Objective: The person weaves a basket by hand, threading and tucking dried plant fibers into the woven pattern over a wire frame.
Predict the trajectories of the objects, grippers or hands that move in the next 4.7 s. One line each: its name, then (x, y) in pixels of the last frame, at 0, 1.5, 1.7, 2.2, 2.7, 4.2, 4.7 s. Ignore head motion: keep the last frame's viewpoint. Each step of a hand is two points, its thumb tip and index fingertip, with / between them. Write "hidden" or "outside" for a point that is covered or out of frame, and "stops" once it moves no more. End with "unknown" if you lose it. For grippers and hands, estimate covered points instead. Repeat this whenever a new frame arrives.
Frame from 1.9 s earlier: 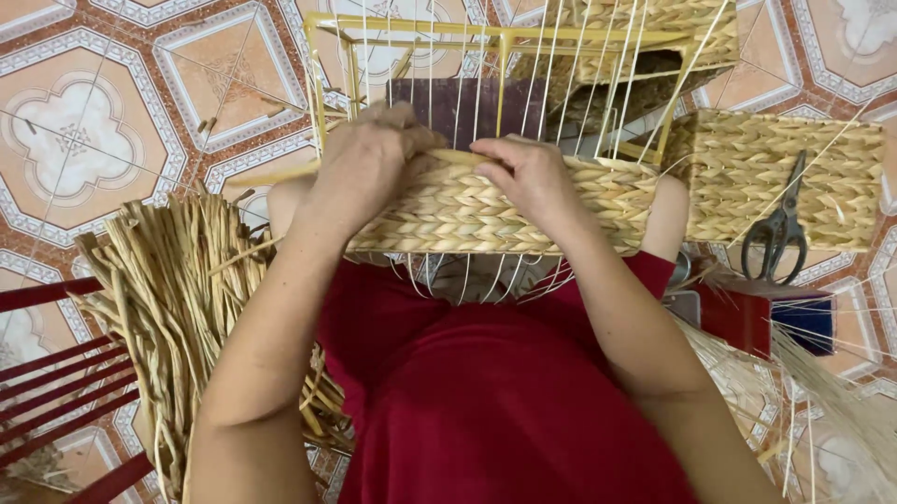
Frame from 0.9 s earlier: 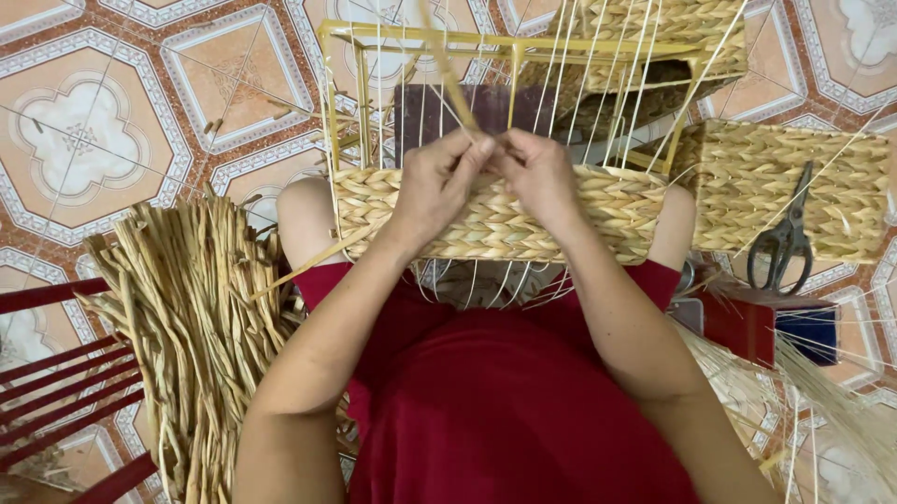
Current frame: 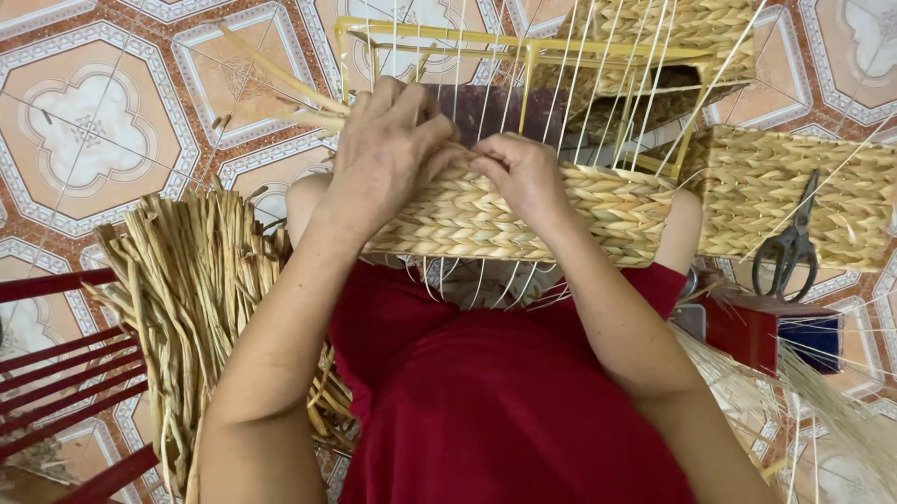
dried plant fiber strand: (301, 91) (324, 51) (428, 78) (352, 74) (275, 169) (372, 171) (371, 162)
left hand: (454, 149)/(441, 137) (455, 153)/(421, 141) (443, 137)/(430, 143) (463, 171)/(454, 137) (417, 163)/(414, 152) (321, 167)/(306, 168) (341, 180)/(338, 172)
right hand: (474, 163)/(478, 159) (455, 154)/(454, 149) (463, 149)/(465, 141) (459, 152)/(454, 157) (441, 165)/(439, 144) (685, 200)/(717, 171) (654, 195)/(669, 176)

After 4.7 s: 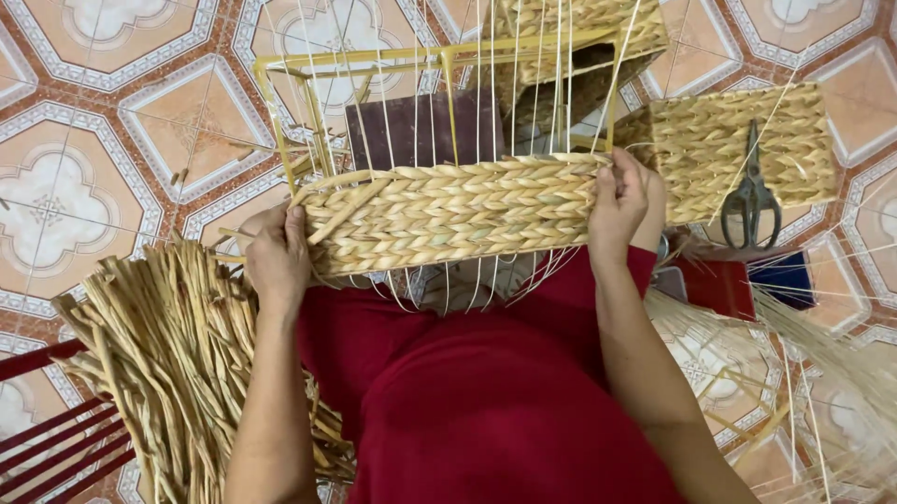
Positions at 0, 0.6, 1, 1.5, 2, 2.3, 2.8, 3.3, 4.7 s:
partly woven wire-frame basket: (451, 189) (442, 188) (445, 189) (445, 192) (447, 195) (467, 187) (477, 185) (484, 180) (499, 181)
finished woven box basket: (729, 154) (729, 154) (739, 154) (769, 162) (754, 157) stops
dried plant fiber strand: (322, 186) (309, 192) (312, 193) (312, 196) (312, 198) (333, 191) (353, 192) (319, 208) (319, 208)
left hand: (294, 209)/(292, 201) (291, 213)/(287, 201) (293, 213)/(287, 201) (294, 214)/(287, 203) (292, 214)/(288, 204) (312, 214)/(312, 207) (315, 225)/(309, 218) (208, 231)/(196, 222) (193, 287)/(178, 289)
right hand: (603, 171)/(614, 151) (696, 220)/(690, 222) (715, 206)/(722, 184) (748, 218)/(761, 195) (738, 212)/(742, 198) (706, 220)/(728, 201) (618, 206)/(635, 171) (618, 207)/(629, 171) (623, 217)/(632, 186)

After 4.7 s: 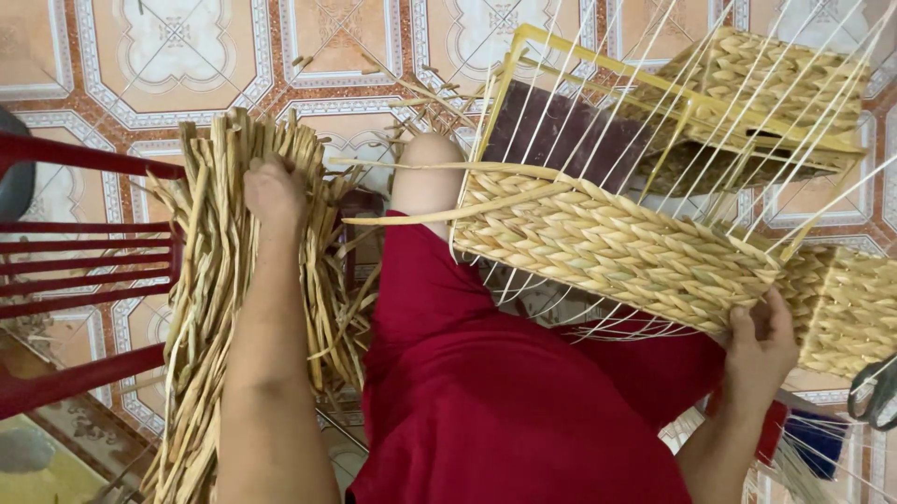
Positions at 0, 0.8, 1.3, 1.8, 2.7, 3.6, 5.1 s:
dried plant fiber strand: (448, 165) (448, 165) (384, 166) (405, 166) (391, 164) hidden hidden
dried plant fiber strand: (273, 175) outside (390, 176) (429, 197) (403, 203) (536, 94) (508, 148)
left hand: (298, 174)/(285, 168) (117, 74)/(149, 57) (543, 184)/(538, 170) (562, 173)/(563, 158) (554, 175)/(557, 162) (550, 152)/(543, 159) (501, 155)/(493, 137)
right hand: (739, 309)/(763, 286) (805, 270)/(821, 249) (573, 194)/(577, 177) (581, 166)/(587, 149) (577, 150)/(584, 149) (558, 161)/(562, 159) (525, 161)/(525, 156)

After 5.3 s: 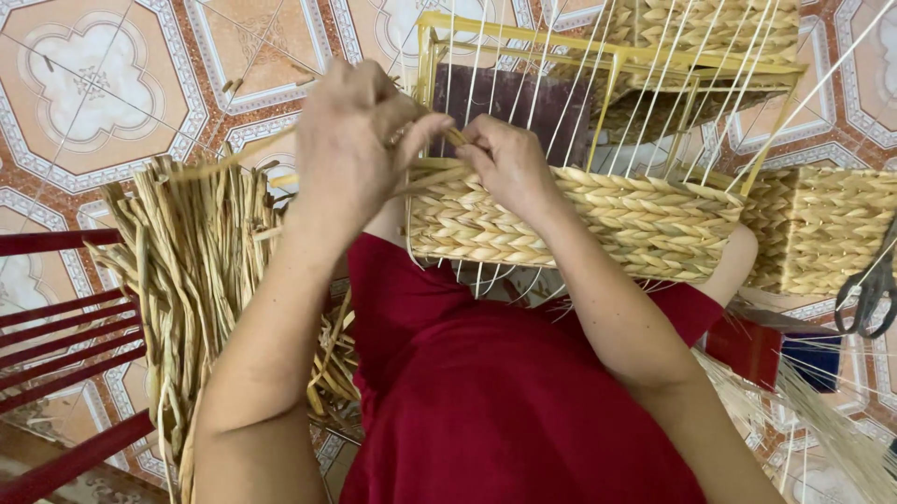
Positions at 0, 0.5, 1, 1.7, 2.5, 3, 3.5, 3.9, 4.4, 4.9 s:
dried plant fiber strand: (280, 140) (447, 86) (317, 96) (309, 186) (460, 75) (306, 162) (327, 159) (343, 119) (419, 92) (403, 103)
left hand: (444, 134)/(416, 123) (455, 76)/(453, 103) (354, 87)/(387, 64) (416, 170)/(414, 146) (445, 125)/(427, 147) (415, 162)/(403, 137) (406, 189)/(403, 159) (324, 120)/(286, 96) (418, 174)/(404, 169) (415, 149)/(402, 136)
right hand: (463, 151)/(466, 147) (472, 144)/(475, 142) (464, 150)/(456, 149) (455, 151)/(451, 144) (468, 138)/(466, 127) (450, 152)/(445, 139) (454, 115)/(453, 113) (415, 156)/(421, 154) (439, 141)/(443, 122) (430, 149)/(429, 132)

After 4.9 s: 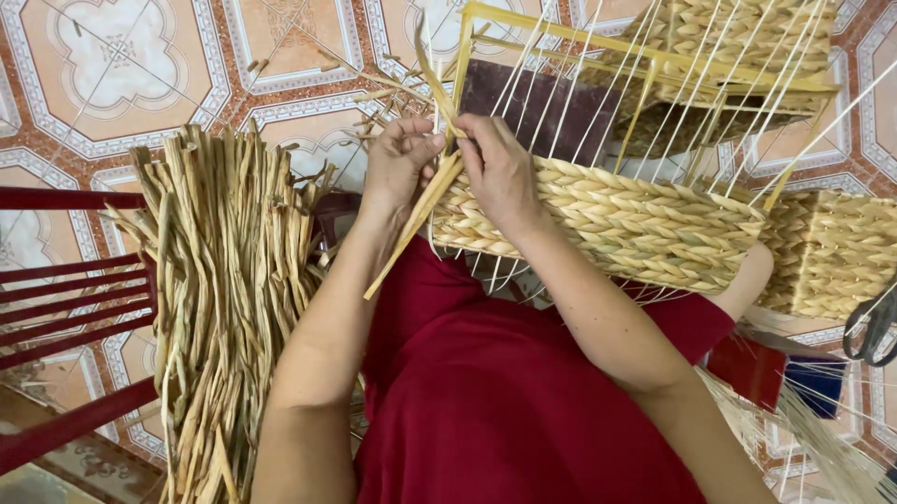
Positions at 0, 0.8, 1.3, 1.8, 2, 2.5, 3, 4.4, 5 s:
dried plant fiber strand: (437, 91) (395, 86) (400, 87) (399, 87) (413, 124) (439, 45) (506, 89) (351, 72) (379, 55)
left hand: (441, 140)/(429, 125) (436, 144)/(430, 136) (437, 158)/(428, 152) (452, 160)/(413, 156) (436, 150)/(417, 150) (433, 151)/(435, 148) (405, 142)/(416, 136) (291, 34)/(300, 23) (444, 218)/(419, 171)
right hand: (460, 141)/(461, 123) (458, 152)/(454, 127) (450, 162)/(456, 138) (448, 165)/(455, 144) (448, 165)/(455, 147) (421, 170)/(456, 165) (491, 147)/(483, 146) (435, 135)/(423, 105) (407, 113)/(416, 107)

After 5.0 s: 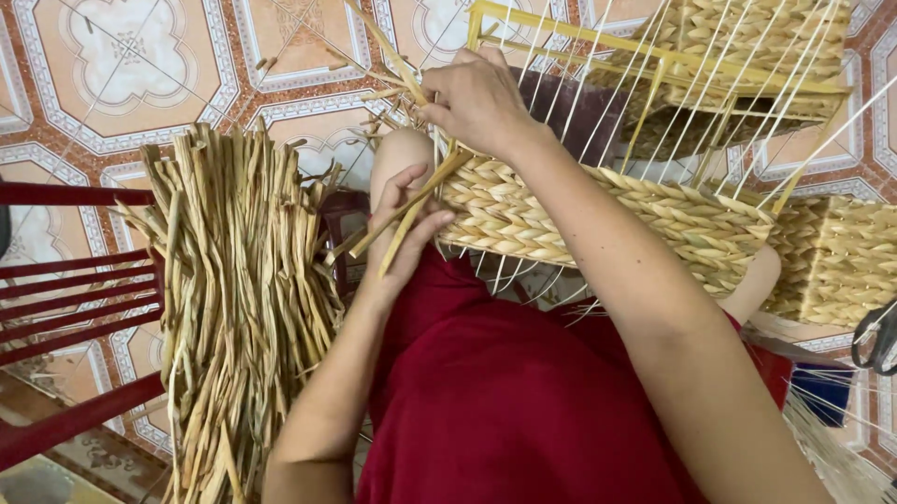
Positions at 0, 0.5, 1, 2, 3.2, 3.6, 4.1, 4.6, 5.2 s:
dried plant fiber strand: (395, 59) (408, 59) (404, 73) (433, 129) (407, 110) (404, 118) (424, 107) (452, 83) (450, 56)
left hand: (456, 221)/(432, 174) (426, 141)/(432, 131) (444, 144)/(441, 160) (460, 145)/(459, 154) (432, 120)/(432, 118) (428, 124)/(428, 128) (438, 128)/(436, 113) (447, 131)/(454, 109) (473, 140)/(481, 124)
right hand: (421, 117)/(430, 110) (429, 114)/(441, 108) (436, 109)/(435, 105) (495, 126)/(458, 128) (476, 137)/(480, 129) (477, 148)/(471, 130) (470, 128)/(464, 115) (481, 119)/(479, 110) (511, 134)/(505, 142)

